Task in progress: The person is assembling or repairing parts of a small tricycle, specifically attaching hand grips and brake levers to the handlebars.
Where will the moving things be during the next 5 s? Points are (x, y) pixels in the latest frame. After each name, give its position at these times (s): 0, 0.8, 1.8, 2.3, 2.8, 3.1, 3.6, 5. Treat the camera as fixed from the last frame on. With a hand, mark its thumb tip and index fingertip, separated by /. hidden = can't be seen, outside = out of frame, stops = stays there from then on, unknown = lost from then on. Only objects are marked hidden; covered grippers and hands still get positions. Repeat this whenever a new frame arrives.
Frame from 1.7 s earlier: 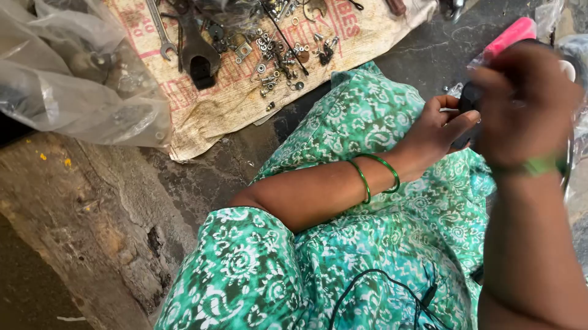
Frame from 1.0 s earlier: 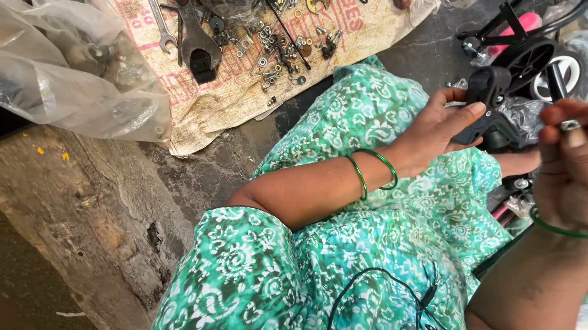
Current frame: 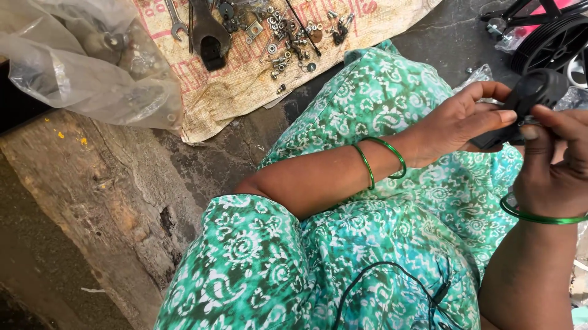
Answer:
black brake lever: (519, 108) (475, 127) (478, 132) (479, 134) (488, 150) (488, 152) (487, 149) outside
small silver screw: (530, 118) (495, 129) (502, 134) (498, 138) (487, 163) (486, 164) (484, 163) hidden
left hand: (508, 115)/(514, 100) (469, 131)/(471, 116) (471, 135)/(473, 120) (470, 137)/(474, 121) (467, 157)/(478, 136) (464, 156)/(474, 140) (477, 164)/(477, 141) outside
right hand: (534, 125)/(538, 120) (495, 131)/(508, 127) (494, 139)/(512, 133) (494, 145)/(516, 140) (491, 170)/(504, 139) (491, 172)/(495, 143) (491, 170)/(493, 142) outside

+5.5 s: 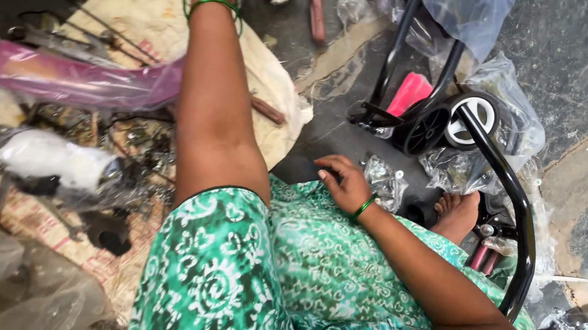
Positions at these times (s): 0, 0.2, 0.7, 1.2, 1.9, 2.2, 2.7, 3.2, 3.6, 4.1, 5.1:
black brake lever: hidden hidden hidden hidden hidden hidden (361, 260) (389, 303) (382, 324) (378, 313) (353, 269)
green-handled screwdriver: hidden hidden hidden hidden hidden hidden (403, 251) (430, 294) (417, 302) (406, 285) (433, 311)
right hand: (320, 173)/(317, 163) (321, 172)/(317, 162) (320, 178)/(315, 168) (322, 137)/(320, 120) (298, 111)/(298, 83) (320, 154)/(320, 131) (422, 253)/(432, 193) (432, 302)/(431, 284) (402, 319)/(394, 288) (397, 286)/(387, 274) (443, 325)/(454, 310)

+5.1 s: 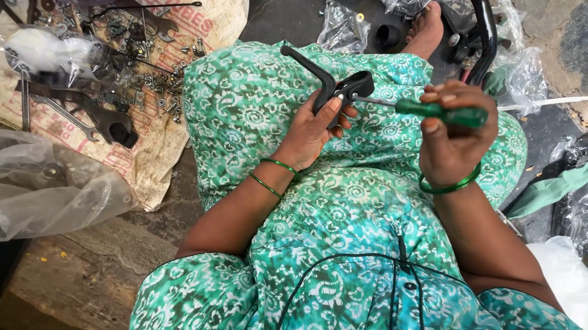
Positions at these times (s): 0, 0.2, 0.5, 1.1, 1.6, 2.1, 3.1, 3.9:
black brake lever: (333, 88) (331, 87) (331, 88) (332, 90) (331, 89) (337, 95) (340, 97) (353, 126)
green-handled screwdriver: (418, 108) (413, 119) (399, 124) (403, 115) (401, 119) (396, 127) (395, 135) (394, 134)
left hand: (334, 100)/(345, 92) (333, 101)/(341, 95) (333, 102)/(340, 94) (339, 108)/(331, 85) (341, 108)/(328, 79) (343, 111)/(328, 76) (345, 115)/(334, 78) (347, 135)/(346, 102)
right hand: (428, 120)/(448, 103) (414, 129)/(445, 118) (397, 134)/(421, 127) (402, 119)/(419, 115) (407, 127)/(418, 122) (408, 128)/(405, 136) (389, 139)/(401, 127) (401, 137)/(395, 127)

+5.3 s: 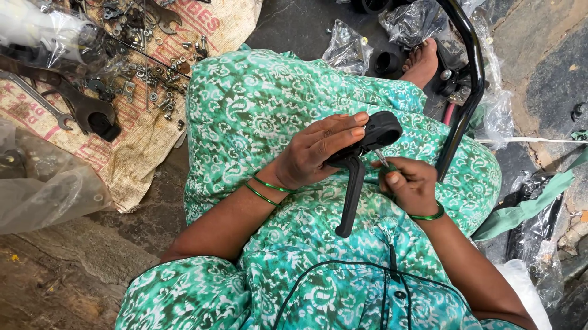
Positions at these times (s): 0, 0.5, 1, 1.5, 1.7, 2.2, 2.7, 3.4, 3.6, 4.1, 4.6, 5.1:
black brake lever: (358, 151) (354, 143) (328, 101) (331, 100) (333, 101) (347, 106) (338, 108) (359, 135) (364, 151) (352, 146) (348, 132) (347, 136)
small silver screw: hidden (369, 139) (359, 122) (351, 107) hidden hidden hidden hidden hidden hidden (362, 127) hidden
green-handled screwdriver: (388, 168) (395, 169) (395, 153) (396, 147) (393, 147) (395, 147) (386, 149) (384, 154) (375, 157) (386, 150) (392, 157) (397, 152)
left hand: (357, 158)/(359, 132) (355, 154)/(354, 119) (339, 123)/(334, 82) (340, 119)/(337, 80) (343, 121)/(341, 82) (350, 123)/(351, 82) (348, 123)/(348, 83) (346, 138)/(358, 109) (352, 146)/(365, 132) (349, 144)/(352, 117) (342, 139)/(351, 107) (342, 138)/(344, 119)
right hand: (389, 172)/(378, 168) (394, 178)/(390, 159) (394, 163)/(401, 140) (397, 153)/(392, 140) (395, 160)/(391, 142) (392, 157)/(407, 142) (403, 146)/(394, 142) (392, 162)/(379, 152) (383, 162)/(370, 151) (377, 161)/(381, 140) (403, 157)/(387, 158) (385, 157)/(395, 143)

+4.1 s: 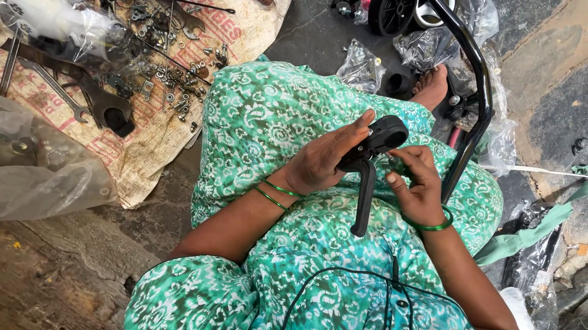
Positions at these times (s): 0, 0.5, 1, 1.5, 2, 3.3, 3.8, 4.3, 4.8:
black brake lever: (366, 156) (363, 142) (361, 145) (369, 150) (341, 105) (522, 195) (537, 225) outside (565, 160)
green-handled screwdriver: (395, 163) (399, 171) (404, 166) (387, 167) (382, 120) outside stops
black curved handlebar: (481, 70) (481, 70) (481, 70) (481, 70) (481, 70) (481, 70) (525, 119) (546, 124) (423, 55)
left hand: (361, 154)/(369, 127) (355, 148)/(369, 118) (355, 148)/(360, 129) (357, 151)/(364, 142) (346, 124)/(336, 86) (451, 132)/(469, 114) (477, 146)/(489, 150) (515, 152)/(540, 148) (444, 108)/(453, 93)
right hand: (386, 173)/(391, 153) (412, 171)/(396, 171) (394, 170)/(405, 157) (395, 172)/(378, 166) (382, 111)/(371, 103) (520, 221)/(494, 199) (526, 229)/(517, 216) outside (567, 155)/(544, 153)

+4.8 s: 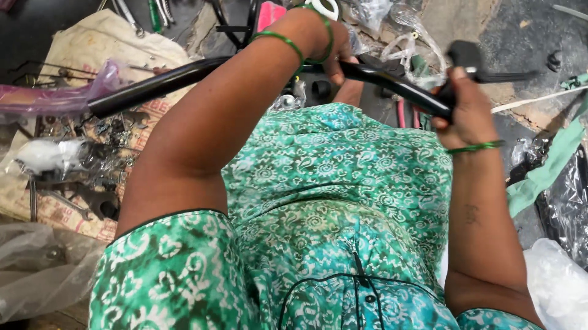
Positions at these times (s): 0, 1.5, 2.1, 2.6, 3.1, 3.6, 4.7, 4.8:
black brake lever: (467, 72) (393, 61) (398, 57) (387, 34) (293, 5) outside outside outside
black curved handlebar: (271, 64) (209, 52) (182, 43) (200, 35) (189, 68) (162, 86) (158, 115) (158, 121)
pink-handled pliers: (409, 110) hidden hidden hidden (421, 103) (452, 66) (325, 36) (274, 33)
small clear plastic bag: (459, 89) (459, 89) (459, 89) (459, 89) (480, 91) (469, 88) stops
left hand: (335, 86)/(342, 68) (336, 101)/(319, 83) (339, 105)/(327, 58) (338, 87)/(319, 64) (237, 45)/(223, 33) (227, 48)/(214, 52) (228, 48)/(227, 49) (224, 49)/(224, 46)
right hand: (462, 67)/(449, 75) (391, 67)/(371, 62) (392, 49)/(372, 54) (385, 23)/(367, 28) (405, 112)/(429, 94) (419, 89)/(424, 66) (293, 39)/outside (286, 49)/outside

